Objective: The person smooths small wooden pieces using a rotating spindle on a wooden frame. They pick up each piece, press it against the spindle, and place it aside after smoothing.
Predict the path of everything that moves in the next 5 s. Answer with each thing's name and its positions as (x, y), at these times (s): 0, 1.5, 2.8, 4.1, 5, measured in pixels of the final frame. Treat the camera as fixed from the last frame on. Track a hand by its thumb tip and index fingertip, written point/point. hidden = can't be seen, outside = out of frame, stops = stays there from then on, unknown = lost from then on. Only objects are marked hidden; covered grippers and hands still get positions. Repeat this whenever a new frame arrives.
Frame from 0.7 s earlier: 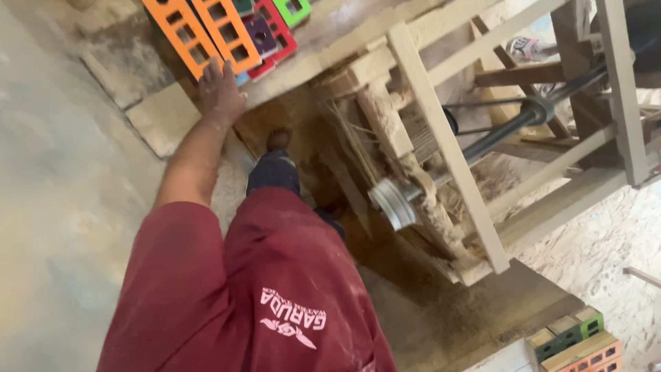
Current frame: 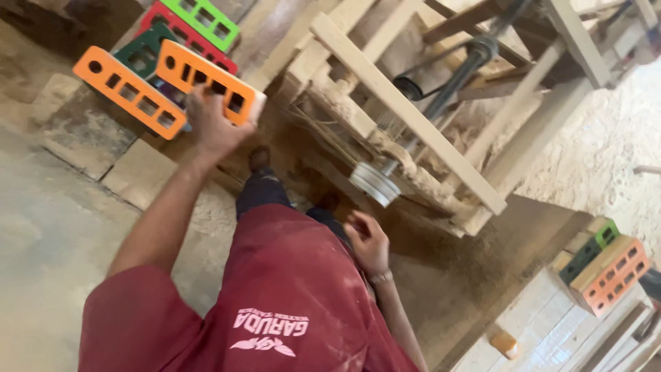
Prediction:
orange-faced wooden block with cut-out holes: (210, 83) (407, 228) (376, 210) (446, 238) (367, 203)
left hand: (249, 121)/(225, 107) (386, 173)/(378, 172) (324, 151)/(338, 174) (403, 226)/(414, 207) (327, 192)/(334, 174)
right hand: (348, 227)/(355, 212) (445, 229)/(446, 227) (363, 208)/(381, 197) (476, 238)/(476, 243) (396, 204)/(393, 206)

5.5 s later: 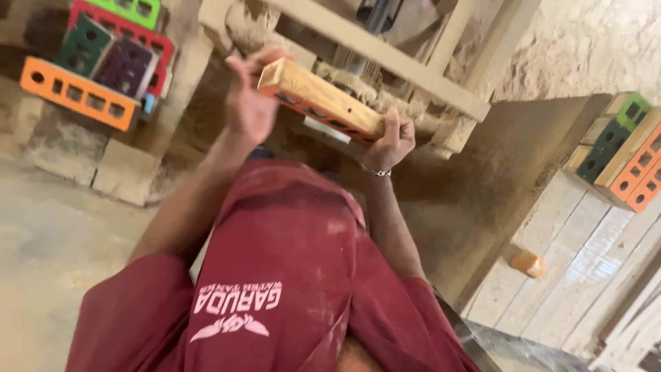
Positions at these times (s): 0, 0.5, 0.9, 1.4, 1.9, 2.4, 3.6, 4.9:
orange-faced wooden block with cut-out holes: (324, 101) (317, 127) (302, 132) (339, 128) (467, 133) (571, 142) outside (593, 106)
left hand: (229, 60)/(275, 51) (246, 79)/(261, 86) (235, 91)/(255, 104) (297, 116)/(300, 89) (399, 118)/(396, 112) (481, 131)/(468, 126) (295, 185)/(279, 182) (162, 121)/(115, 105)
right hand: (394, 112)/(384, 124) (291, 129)/(309, 125) (281, 127)/(295, 114) (318, 127)/(324, 112) (399, 188)/(424, 160) (473, 172)/(496, 163) (605, 137)/(617, 141) (330, 191)/(325, 199)

